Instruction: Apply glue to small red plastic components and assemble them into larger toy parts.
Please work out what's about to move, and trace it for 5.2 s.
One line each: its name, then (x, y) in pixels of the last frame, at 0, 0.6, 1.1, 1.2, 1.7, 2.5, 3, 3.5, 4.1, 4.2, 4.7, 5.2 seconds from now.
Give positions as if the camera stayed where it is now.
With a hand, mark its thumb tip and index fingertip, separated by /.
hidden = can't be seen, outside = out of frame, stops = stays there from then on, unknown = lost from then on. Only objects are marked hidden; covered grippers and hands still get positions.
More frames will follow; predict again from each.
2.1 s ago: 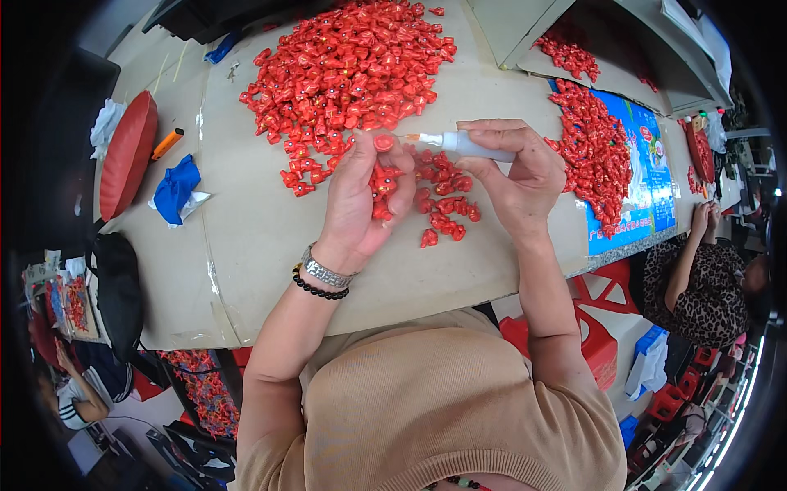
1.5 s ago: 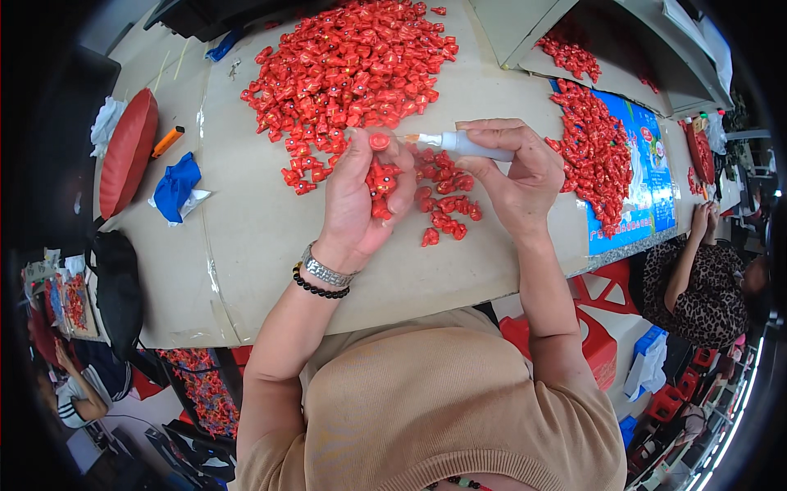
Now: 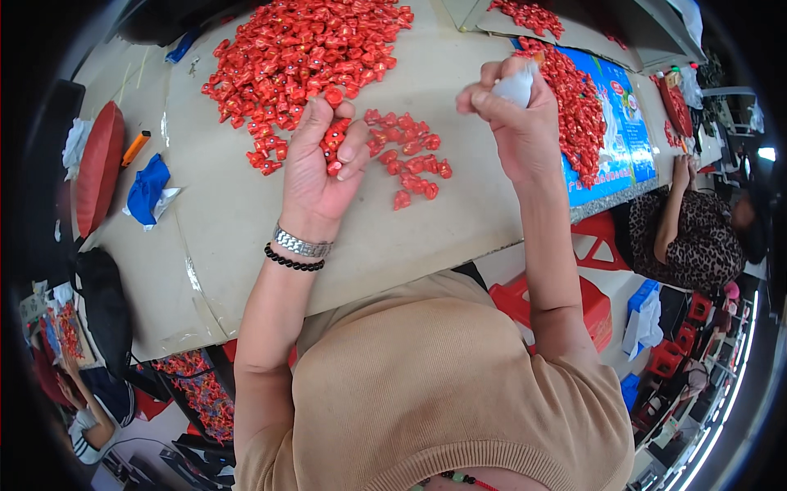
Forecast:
white glue bottle: (514, 88) (455, 142) (486, 135) (491, 116) (458, 88) (452, 108) (445, 126) (450, 120) (454, 130) (453, 132) (452, 108) (548, 122)
handful of red plastic parts: (333, 145) (340, 149) (354, 157) (354, 157) (361, 164) (370, 166) (371, 169) (365, 164) (367, 162) (367, 163) (363, 155) (319, 136)
red plastic toy head piece: (333, 96) (346, 92) (366, 100) (367, 101) (378, 106) (380, 114) (381, 121) (378, 112) (394, 131) (393, 132) (388, 117) (508, 117)
red plastic toy tail piece: hidden hidden (464, 130) (451, 114) (406, 97) (396, 107) (394, 117) (394, 109) (406, 128) (406, 129) (400, 114) (518, 120)
left hand: (312, 100)/(327, 104) (325, 101)/(338, 99) (346, 104)/(360, 100) (349, 106)/(362, 102) (364, 108)/(374, 108) (358, 105)/(378, 121) (364, 111)/(375, 131) (365, 112)/(367, 122) (387, 133)/(390, 128) (387, 134)/(390, 130) (384, 126)/(384, 111) (293, 88)/(333, 79)
right hand: (479, 97)/(490, 63) (444, 149)/(445, 138) (462, 135)/(463, 122) (455, 118)/(457, 108) (415, 87)/(417, 95) (405, 105)/(409, 99) (405, 121)/(409, 112) (402, 125)/(406, 105) (402, 135)/(416, 128) (400, 137)/(415, 130) (408, 115)/(414, 108) (524, 118)/(528, 112)

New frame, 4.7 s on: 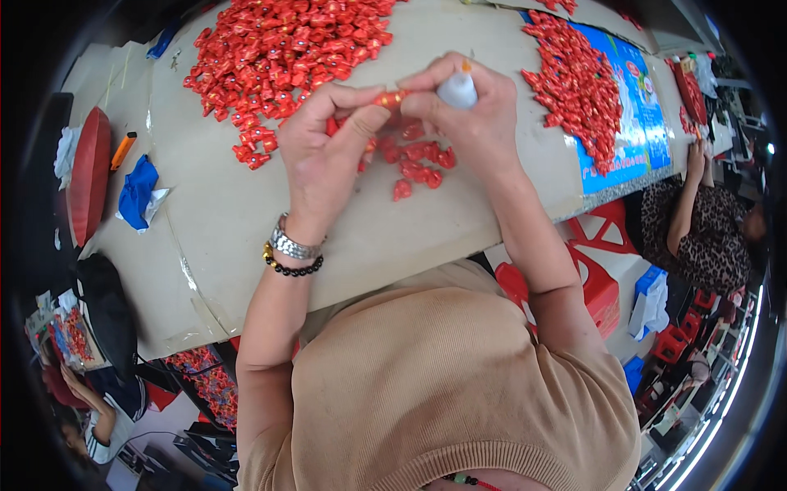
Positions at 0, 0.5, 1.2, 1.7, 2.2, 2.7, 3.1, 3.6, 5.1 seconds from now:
white glue bottle: (457, 90) (562, 104) (480, 51) (450, 54) (467, 88) (472, 83) (463, 87) stops
handful of red plastic parts: (358, 144) (308, 126) (332, 132) (338, 141) (336, 147) (342, 152) (351, 151) hidden (348, 151)
red plastic toy head piece: (385, 101) (519, 97) hidden hidden hidden hidden hidden hidden hidden
red plastic toy tail piece: (398, 97) (530, 101) hidden hidden hidden hidden hidden hidden hidden
red plastic toy head piece: hidden hidden (340, 91) (348, 92) (348, 98) (360, 89) (359, 96) hidden (357, 96)
left hand: (381, 111)/(380, 95) (275, 75)/(320, 61) (321, 84)/(370, 53) (323, 90)/(358, 67) (323, 96)/(342, 82) (338, 92)/(365, 87) (339, 94)/(373, 95) unknown
right hand: (407, 98)/(413, 90) (536, 99)/(541, 92) (458, 73)/(471, 18) (440, 64)/(459, 34) (466, 92)/(483, 67) (462, 86)/(484, 64) (450, 94)/(467, 72) (442, 97)/(459, 77) (442, 95)/(456, 77)

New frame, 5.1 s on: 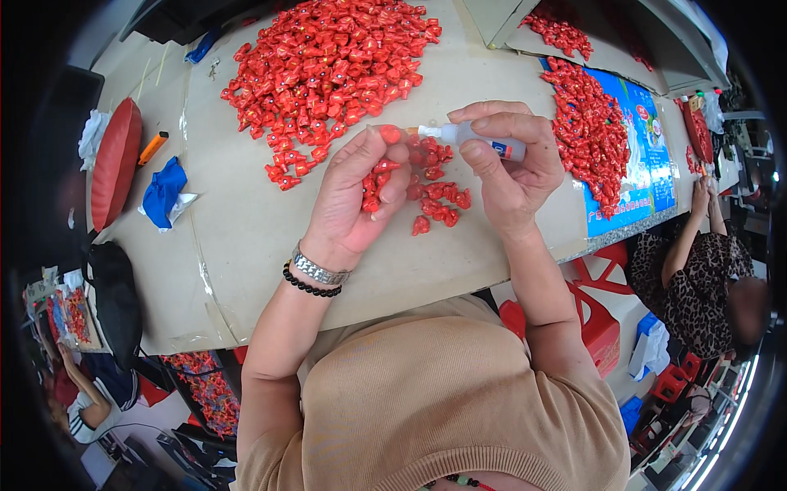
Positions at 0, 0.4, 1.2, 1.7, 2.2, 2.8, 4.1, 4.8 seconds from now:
red plastic toy head piece: (387, 134) (387, 133) (388, 132) (388, 131) (384, 130) (386, 136) (382, 151) (383, 151)
left hand: (372, 132)/(397, 134) (369, 132)/(392, 133) (373, 139)/(382, 116) (378, 141)/(378, 118) (374, 140)/(374, 117) (359, 127)/(395, 139) (368, 120)/(382, 166) (369, 123)/(382, 166)
right hand: (465, 142)/(479, 127) (462, 142)/(480, 128) (461, 143)/(481, 130) (460, 147)/(479, 133) (457, 148)/(478, 135) (475, 136)/(495, 116) (481, 124)/(489, 109) (481, 124)/(488, 112)

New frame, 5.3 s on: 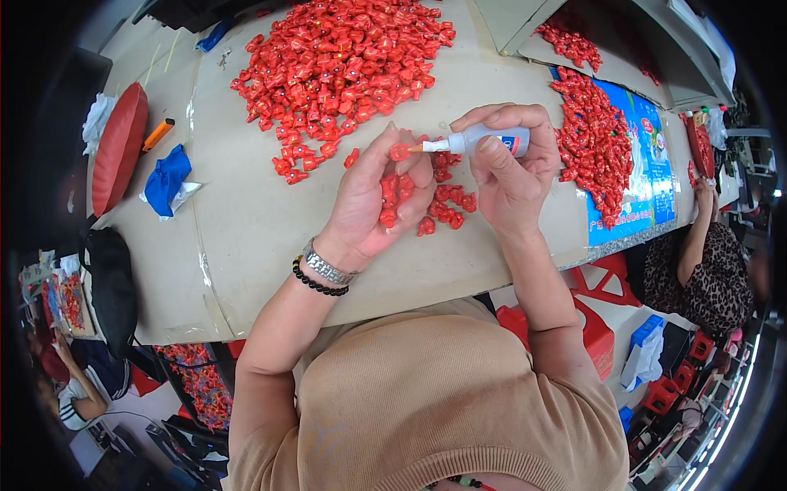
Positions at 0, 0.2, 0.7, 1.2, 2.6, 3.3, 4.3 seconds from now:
white glue bottle: (487, 141) (485, 142) (496, 139) (500, 137) (550, 101) (482, 150) (490, 171)
handful of red plastic parts: (393, 198) (394, 198) (393, 195) (390, 189) (376, 173) (372, 171) (368, 168)
red plastic toy head piece: (400, 152) (400, 153) (399, 149) (396, 140) (382, 120) stops
left hand: (387, 124)/(399, 165) (389, 125)/(398, 165) (385, 124)/(399, 160) (377, 126)/(405, 147) (360, 117)/(393, 123) (355, 117)/(383, 119) (358, 121)/(378, 114)
right hand: (482, 138)/(496, 122) (480, 139)/(494, 124) (491, 135)/(506, 120) (498, 134)/(512, 119) (528, 111)/(546, 83) (463, 157)/(470, 146) (483, 168)/(463, 161)

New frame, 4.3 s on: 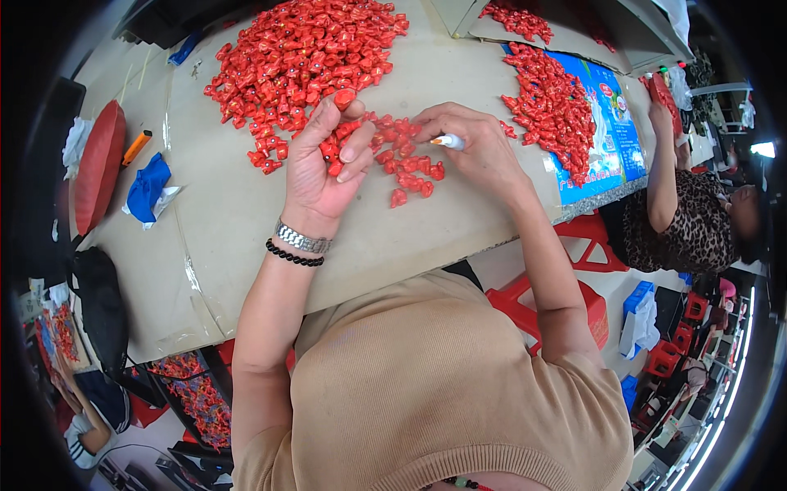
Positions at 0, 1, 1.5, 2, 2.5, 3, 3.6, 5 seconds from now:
white glue bottle: (454, 142) (437, 143) (448, 81) (430, 86) (436, 95) (442, 94) (443, 91) (427, 114)
handful of red plastic parts: (337, 147) (338, 149) (346, 153) (346, 155) (351, 160) (346, 158) (345, 156) (350, 165)
red plastic toy head piece: (344, 98) (347, 101) (357, 104) (355, 104) (362, 106) (358, 108) (359, 106) (370, 117)
red plastic toy tail piece: hidden (403, 127) (387, 89) (374, 94) (380, 100) (385, 96) (387, 100) (380, 118)
left hand: (324, 106)/(342, 97) (326, 106)/(347, 101) (331, 101)/(352, 109) (337, 103)/(343, 109) (345, 105)/(353, 112) (335, 104)/(345, 112) (338, 105)/(347, 108) (358, 113)/(359, 121)
right hand: (446, 141)/(427, 136) (424, 150)/(419, 138) (399, 86)/(392, 77) (384, 92)/(377, 83) (392, 97)/(389, 93) (395, 97)/(392, 88) (397, 96)/(398, 90) (382, 120)/(382, 113)

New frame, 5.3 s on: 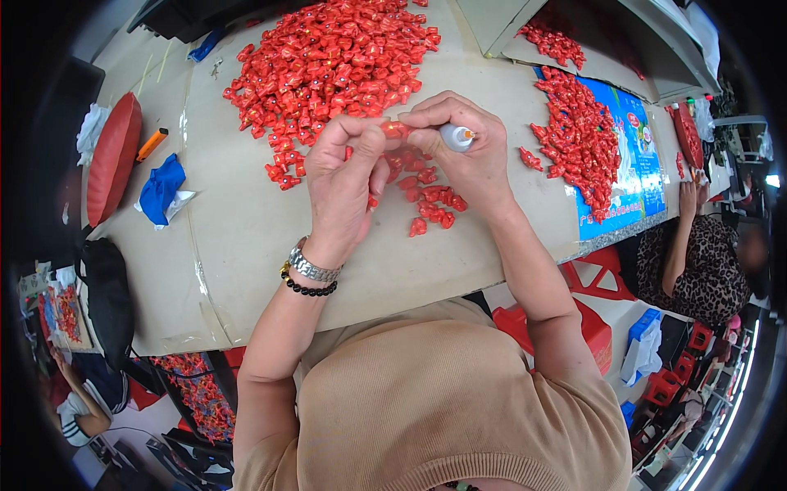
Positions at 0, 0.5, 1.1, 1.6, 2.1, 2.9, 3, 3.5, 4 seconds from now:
white glue bottle: (456, 137) (463, 134) (455, 150) (457, 146) (452, 143) (453, 143) (459, 136) (456, 134) (511, 99)
handful of red plastic parts: (370, 188) (371, 187) (370, 185) (369, 184) (370, 188) (371, 190) (372, 188) (360, 170) (362, 181)
red plastic toy head piece: (391, 130) (402, 136) (402, 146) (403, 145) (393, 137) (391, 139) (393, 133) (391, 139) (445, 89)
red plastic toy tail piece: (405, 130) (415, 132) (411, 145) (412, 144) (408, 137) (403, 138) (407, 132) (406, 137) (461, 88)
left hand: (377, 126)/(382, 129) (388, 136)/(392, 129) (392, 148)/(397, 144) (389, 141)/(394, 143) (374, 123)/(380, 129) (375, 132)/(389, 133) (382, 133)/(393, 127) (390, 144)/(391, 136) (368, 126)/(378, 108)
right hand: (412, 137)/(411, 124) (414, 137)/(419, 127) (411, 147)/(427, 144) (409, 146)/(423, 141) (401, 148)/(409, 131) (404, 139)/(410, 136) (410, 134)/(415, 129) (409, 137)/(412, 136) (462, 93)/(466, 83)

